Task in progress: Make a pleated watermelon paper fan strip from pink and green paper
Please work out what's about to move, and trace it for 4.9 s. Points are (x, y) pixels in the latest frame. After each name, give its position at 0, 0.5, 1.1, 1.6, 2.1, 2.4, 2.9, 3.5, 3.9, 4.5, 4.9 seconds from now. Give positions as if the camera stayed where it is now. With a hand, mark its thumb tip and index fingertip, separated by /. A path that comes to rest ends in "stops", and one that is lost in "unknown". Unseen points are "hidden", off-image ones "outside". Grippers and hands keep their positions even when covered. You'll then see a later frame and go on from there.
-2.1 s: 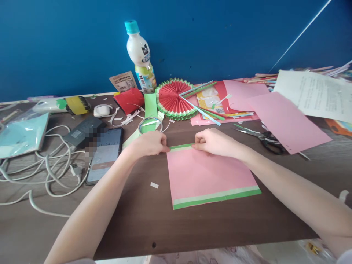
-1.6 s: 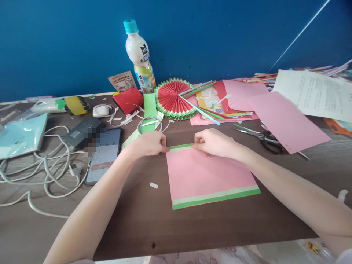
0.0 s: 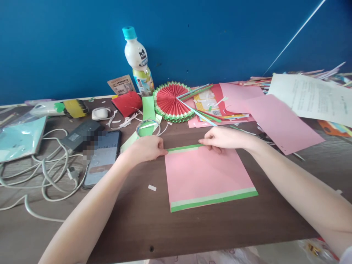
wide light green paper piece: (135, 138) (135, 138) (135, 138) (135, 138) (140, 138) (138, 139) (138, 139) (137, 140) (126, 105) (170, 111) (196, 113)
black-handled scissors: (260, 136) (260, 136) (260, 136) (260, 136) (260, 136) (260, 136) (260, 136) (260, 136) (259, 136) (246, 125) (216, 112)
left hand: (167, 153)/(158, 155) (187, 157)/(195, 144) unknown
right hand: (201, 144)/(212, 151) (200, 146)/(213, 149) (200, 141)/(213, 149) (200, 149)/(199, 150) (199, 149)/(200, 149) (199, 149)/(200, 149) (199, 149)/(200, 149) (215, 137)/(213, 140) (261, 135)/(251, 133) (250, 125)/(234, 119) (219, 109)/(208, 99)

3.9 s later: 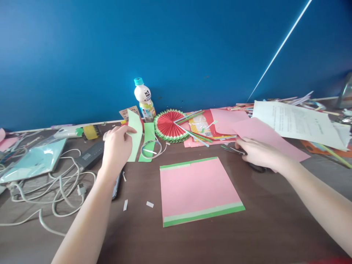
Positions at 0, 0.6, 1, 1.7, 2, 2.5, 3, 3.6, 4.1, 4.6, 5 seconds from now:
wide light green paper piece: (135, 134) (165, 139) (182, 141) (170, 135) (172, 136) (167, 133) (155, 127) (151, 126) (169, 136) (178, 144) (141, 131)
black-handled scissors: (246, 155) (232, 146) (202, 137) (173, 145) (174, 146) (169, 144) (159, 139) (155, 138) (171, 148) (175, 157) (187, 150)
short dark green paper strip: (227, 147) hidden hidden hidden (231, 144) (233, 145) (220, 147) (204, 149) stops
left hand: (125, 137)/(136, 132) (159, 142)/(167, 135) (181, 139)/(185, 138) (169, 132)/(167, 140) (172, 134)/(169, 142) (166, 132)/(165, 138) (155, 127)/(155, 131) (151, 127)/(152, 130) (169, 136)/(169, 140) (177, 143)/(179, 145) (147, 130)/(147, 120)
right hand: (248, 154)/(240, 152) (235, 146)/(222, 141) (204, 135)/(196, 127) (206, 147)/(206, 144) (236, 142)/(234, 141) (239, 147)/(233, 146) (227, 152)/(222, 144) (210, 151)/(200, 149) (186, 150)/(182, 149) (182, 172)/(180, 168) (183, 164)/(184, 162)

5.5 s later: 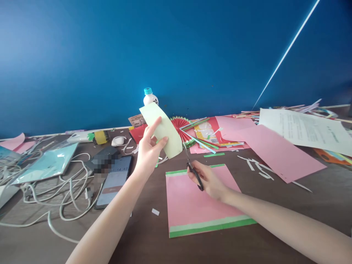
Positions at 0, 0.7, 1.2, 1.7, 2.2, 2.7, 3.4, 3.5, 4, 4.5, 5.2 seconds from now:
left hand: (167, 137)/(158, 118) (172, 140)/(166, 120) (171, 140)/(164, 120) (172, 141)/(165, 120) (172, 141)/(165, 120) (170, 141)/(165, 120) (172, 144)/(166, 121) (172, 144)/(167, 121) (178, 148)/(171, 122) stops
right hand: (186, 175)/(192, 176) (188, 175)/(192, 177) (188, 174)/(192, 176) (188, 174)/(193, 176) (187, 176)/(197, 177) stops

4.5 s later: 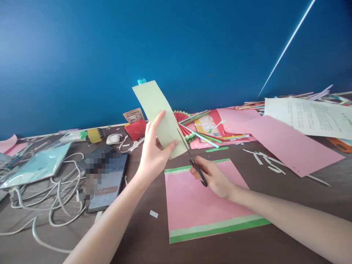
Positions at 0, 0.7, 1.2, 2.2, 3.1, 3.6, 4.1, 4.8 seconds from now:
wide light green paper piece: (161, 118) (162, 121) (168, 125) (172, 130) (180, 136) (183, 142) (182, 138) (178, 142)
black-handled scissors: (191, 158) (191, 157) (192, 157) (194, 158) (197, 157) (198, 157) (198, 156) (194, 157)
left hand: (175, 143)/(165, 111) (176, 143)/(166, 111) (179, 146)/(170, 114) (183, 148)/(174, 118) (187, 153)/(183, 124) (191, 150)/(180, 123) (190, 155)/(185, 125) (169, 131)/(161, 130)

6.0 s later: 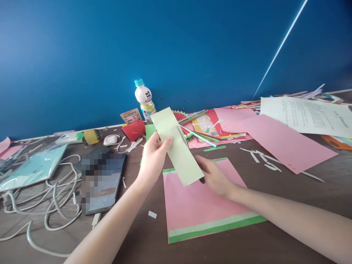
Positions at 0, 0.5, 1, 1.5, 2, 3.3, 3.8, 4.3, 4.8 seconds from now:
wide light green paper piece: (177, 145) (176, 148) (182, 156) (184, 156) (185, 158) (189, 165) (154, 151) (149, 157) (149, 157)
black-handled scissors: (191, 155) (191, 156) (193, 156) (194, 153) (195, 153) (197, 152) (203, 145) (215, 125) (218, 163)
thin light green paper strip: hidden hidden hidden hidden hidden hidden hidden (202, 160) (197, 165)
left hand: (175, 136)/(174, 134) (173, 135)/(173, 138) (179, 138)/(181, 139) (181, 140)/(183, 143) (183, 143)/(182, 149) (187, 147)/(187, 154) (150, 152)/(152, 141) (194, 170)/(196, 165) (192, 170)/(192, 159)
right hand: (192, 167)/(196, 172) (191, 167)/(199, 173) (191, 164)/(194, 170) (191, 164)/(195, 170) (192, 164)/(195, 169) (193, 160)/(199, 167) (200, 148)/(198, 161) (202, 136)/(205, 142) (214, 173)/(210, 164)

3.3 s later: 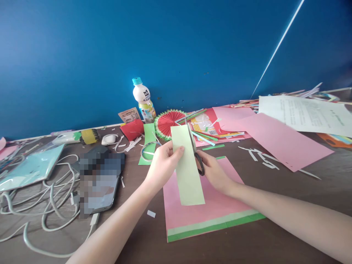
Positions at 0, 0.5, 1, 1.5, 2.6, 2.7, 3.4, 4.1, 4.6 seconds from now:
wide light green paper piece: (188, 164) (153, 150) (148, 156) stops
black-handled scissors: (195, 151) (201, 143) (213, 123) (216, 162) (223, 146) (223, 146) (223, 145) (223, 145) (228, 139)
thin light green paper strip: hidden hidden (200, 159) (196, 164) (206, 161) stops
left hand: (185, 146)/(185, 153) (149, 152)/(150, 140) (193, 169)/(195, 164) (190, 168)/(190, 157) (192, 168)/(198, 165) (191, 167)/(197, 164) (189, 168)/(197, 168) (195, 172)/(196, 168) (195, 171)/(196, 168)
right hand: (191, 159)/(198, 166) (198, 147)/(197, 160) (200, 135)/(204, 141) (213, 171)/(208, 163) (218, 158)/(221, 155) (218, 158)/(222, 156) (219, 155)/(223, 155) (218, 155)/(223, 156) (223, 148)/(228, 154)

